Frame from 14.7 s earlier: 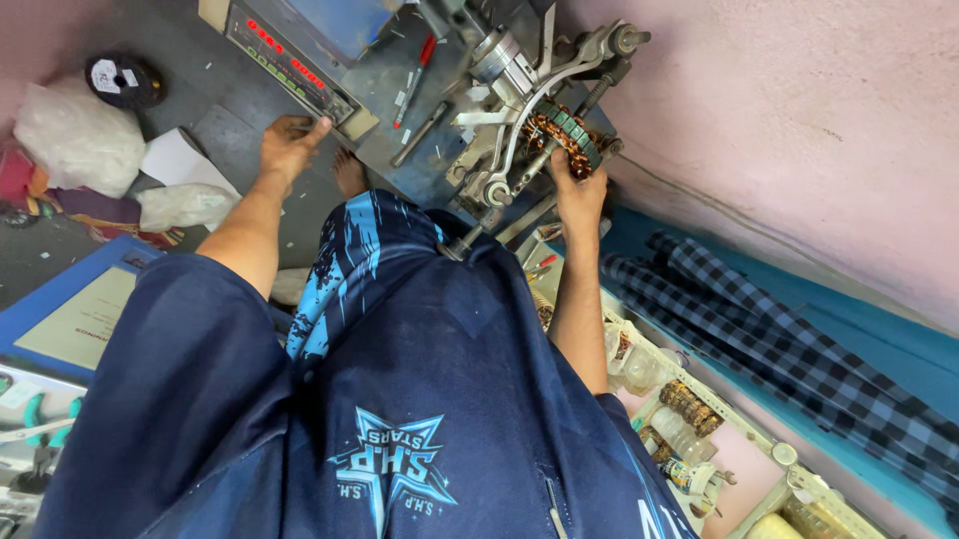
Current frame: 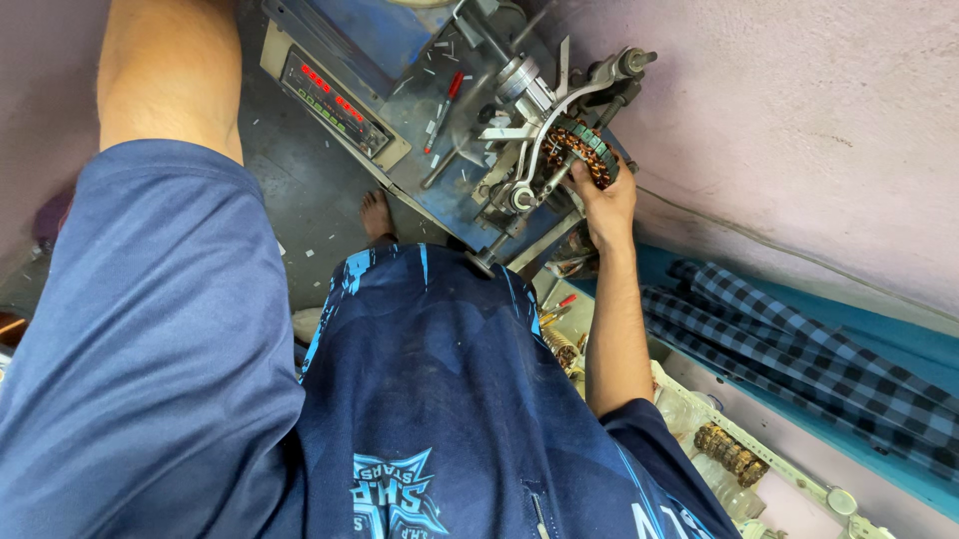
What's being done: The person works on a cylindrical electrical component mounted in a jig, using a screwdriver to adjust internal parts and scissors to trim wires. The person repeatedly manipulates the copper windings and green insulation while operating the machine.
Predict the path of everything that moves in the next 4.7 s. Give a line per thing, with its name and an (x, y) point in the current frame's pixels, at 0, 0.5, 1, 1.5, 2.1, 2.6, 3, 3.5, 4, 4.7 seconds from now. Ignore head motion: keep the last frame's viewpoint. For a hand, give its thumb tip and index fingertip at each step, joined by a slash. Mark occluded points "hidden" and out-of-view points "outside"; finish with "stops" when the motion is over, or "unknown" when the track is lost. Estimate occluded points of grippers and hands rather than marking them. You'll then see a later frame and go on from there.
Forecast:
copper-wound stator with green insulation: (581, 151) (582, 151) (582, 152) (578, 153) (574, 152) (553, 154) (559, 142) (561, 128) (563, 142) (623, 186)
bent metal winding arm: (479, 27) (479, 27) (479, 27) (479, 27) (479, 27) (456, 117) (500, 21) (563, 3) stops
flat metal lever bar: (542, 243) (542, 243) (542, 243) (542, 243) (542, 243) (542, 243) (542, 243) (542, 243) (568, 266) (610, 263)
right hand: (575, 164)/(582, 148) (576, 165)/(582, 148) (573, 162)/(581, 147) (546, 193)/(560, 170) (549, 181)/(558, 174) (558, 185)/(563, 170) (558, 182)/(563, 164) (556, 178)/(551, 164) (564, 188)/(560, 172) (618, 150)/(595, 150)

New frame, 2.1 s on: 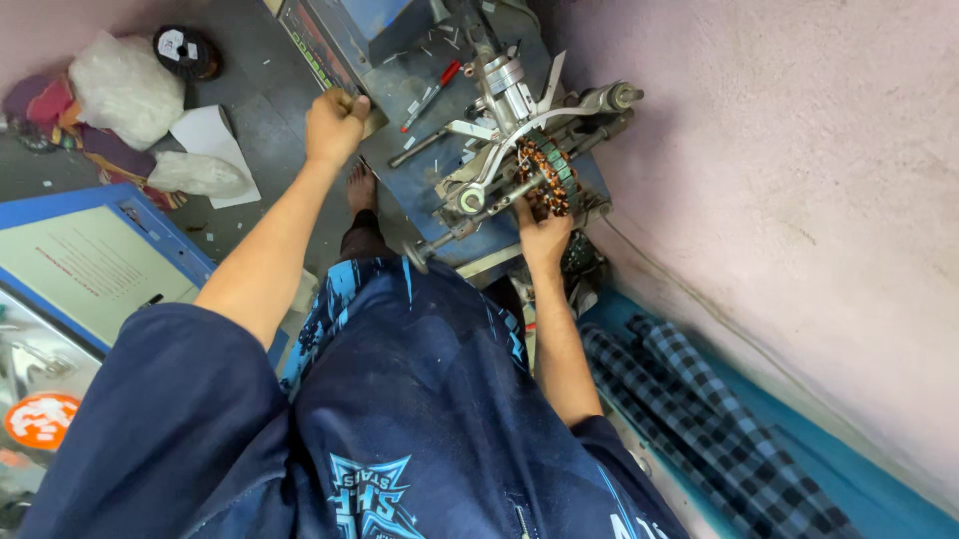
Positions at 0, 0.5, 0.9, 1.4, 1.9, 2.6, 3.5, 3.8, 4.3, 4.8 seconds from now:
copper-wound stator with green insulation: (548, 174) (526, 169) (535, 159) (538, 145) (538, 160) (575, 217) (571, 212) (570, 210) (574, 210) (580, 214)
bent metal winding arm: (479, 27) (428, 100) (503, 24) (577, 30) stops
flat metal lever bar: (489, 262) (489, 262) (489, 262) (489, 262) (516, 287) (554, 303) stops
left hand: (367, 93)/(351, 107) (466, 124)/(452, 131) (563, 78)/(538, 83) (566, 272)/(514, 244) (515, 318)/(490, 314) (587, 211)/(550, 193) (588, 239)/(567, 214) (594, 243)/(572, 217) (594, 244)/(578, 224) (563, 211)/(574, 159)
right hand: (516, 196)/(527, 192) (523, 202)/(531, 188) (524, 199)/(534, 183) (525, 195)/(522, 179) (530, 207)/(530, 190) (580, 180)/(554, 172) (543, 185)/(537, 179) (563, 178)/(555, 174) (582, 182)/(600, 179) (594, 192)/(603, 180)

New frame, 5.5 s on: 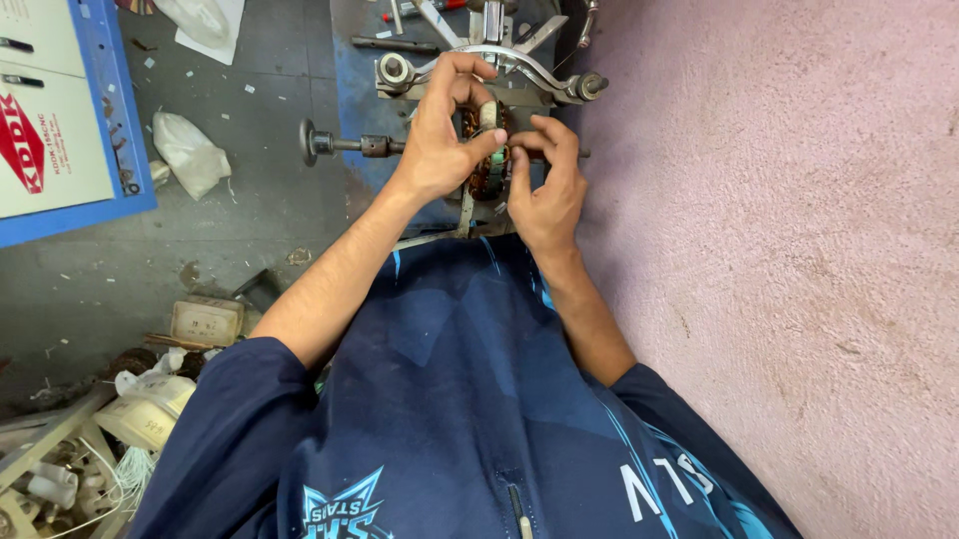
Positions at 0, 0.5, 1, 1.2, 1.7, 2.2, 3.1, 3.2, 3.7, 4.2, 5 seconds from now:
left hand: (502, 138)/(487, 75) (469, 136)/(481, 94) (476, 133)/(467, 98) (479, 133)/(472, 89) (479, 150)/(485, 94) (487, 164)/(499, 101) (478, 164)/(473, 109) (469, 165)/(453, 120) (486, 172)/(505, 123) (489, 172)/(496, 111) (436, 200)/(428, 197)
right hand: (518, 147)/(538, 117) (533, 129)/(554, 103) (519, 112)/(526, 101) (503, 114)/(521, 100) (513, 144)/(536, 149) (508, 155)/(513, 146) (510, 161)/(515, 150) (512, 163)/(514, 151) (509, 164)/(524, 150) (507, 154)/(523, 138) (512, 203)/(520, 193)

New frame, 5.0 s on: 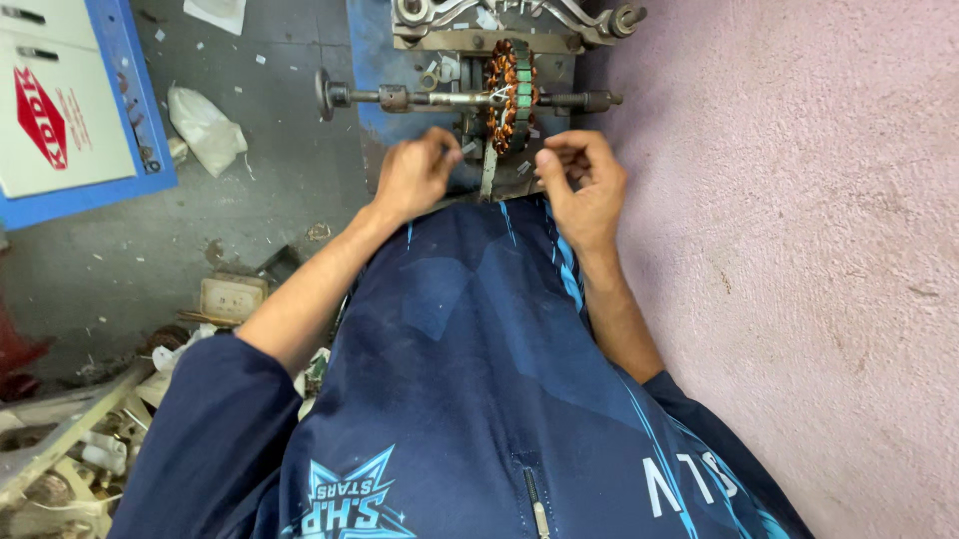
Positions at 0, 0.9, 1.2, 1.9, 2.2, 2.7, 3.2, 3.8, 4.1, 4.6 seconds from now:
copper-wound stator with green insulation: (511, 96) (523, 100) (521, 98) (501, 120) (486, 130) (488, 125) (515, 112) (520, 99) stops
left hand: (458, 155)/(450, 151) (524, 87)/(534, 48) (522, 93)/(540, 58) (511, 102)/(503, 101) (496, 106)/(479, 115) (503, 104)/(488, 113) (490, 93)/(489, 82) (516, 123)/(496, 106) (518, 124)/(495, 114) (519, 125)/(495, 117)
right hand: (542, 150)/(550, 138) (556, 103)/(554, 98) (554, 100)/(549, 97) (562, 112)/(562, 104) (558, 105)/(560, 97) (551, 100)/(561, 90) (553, 100)/(557, 82) (541, 105)/(548, 93) (540, 103)/(543, 99) (540, 103)/(541, 97)

